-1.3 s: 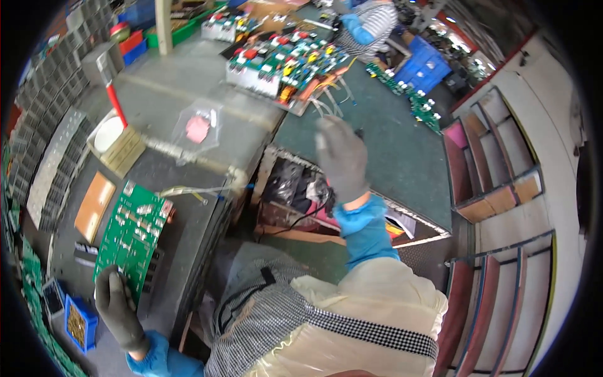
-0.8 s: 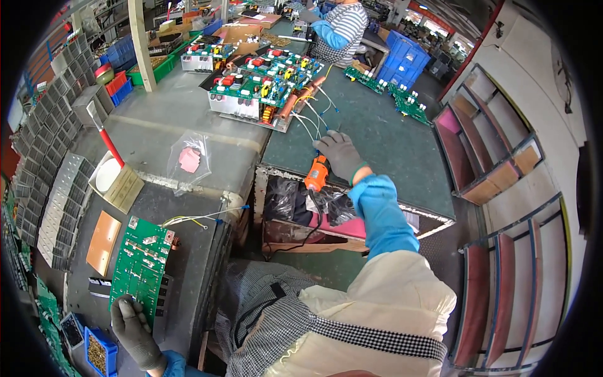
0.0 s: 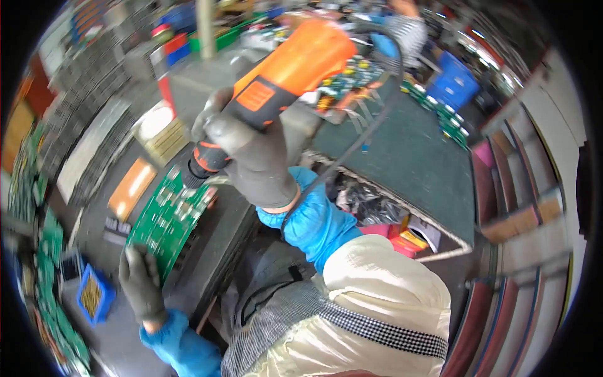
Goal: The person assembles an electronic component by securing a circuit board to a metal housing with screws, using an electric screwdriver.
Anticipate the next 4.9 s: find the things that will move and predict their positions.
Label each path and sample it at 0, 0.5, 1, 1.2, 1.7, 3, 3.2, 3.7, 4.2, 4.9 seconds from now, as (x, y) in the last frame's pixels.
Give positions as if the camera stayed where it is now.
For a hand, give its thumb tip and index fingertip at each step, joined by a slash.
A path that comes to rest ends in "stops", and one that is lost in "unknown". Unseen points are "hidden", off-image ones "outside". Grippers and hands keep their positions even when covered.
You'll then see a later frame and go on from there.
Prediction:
orange and black electric screwdriver: (267, 91) (180, 159) (197, 144) (198, 146) (201, 152) (120, 175) (124, 183) (161, 149) (181, 146) (189, 147)
small brass screw: hidden hidden (153, 227) (166, 230) (176, 233) (171, 242) stops
small brass screw: hidden hidden hidden hidden hidden hidden hidden (147, 235) (156, 240) (157, 244)
left hand: (134, 244)/(147, 250) (128, 238)/(148, 240) (134, 237)/(144, 233) (165, 242)/(144, 229) (182, 259)/(159, 234) (173, 256)/(142, 228) (170, 254)/(145, 229) (151, 242)/(151, 236) (166, 246)/(161, 245) (164, 246)/(157, 247)
right hand: (220, 125)/(222, 100) (166, 162)/(158, 120) (183, 131)/(185, 109) (181, 139)/(181, 102) (180, 158)/(178, 105) (111, 167)/(95, 152) (112, 190)/(104, 178) (142, 150)/(141, 109) (169, 145)/(162, 104) (175, 138)/(175, 103)

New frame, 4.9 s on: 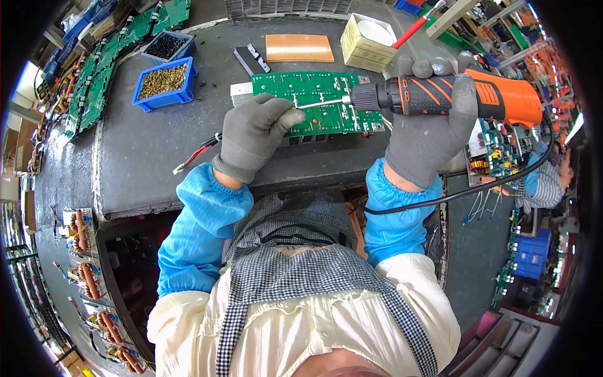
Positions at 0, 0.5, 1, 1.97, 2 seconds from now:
orange and black electric screwdriver: (449, 96) (446, 91) (439, 84) (441, 87) (434, 87)
left hand: (304, 117)/(292, 110) (303, 116)/(293, 110) (296, 111)/(291, 104) (288, 100)/(287, 92) (287, 98)/(286, 90)
right hand: (465, 86)/(464, 60) (457, 80)/(457, 54) (445, 65)/(449, 50) (437, 70)/(452, 39) (431, 71)/(447, 37)

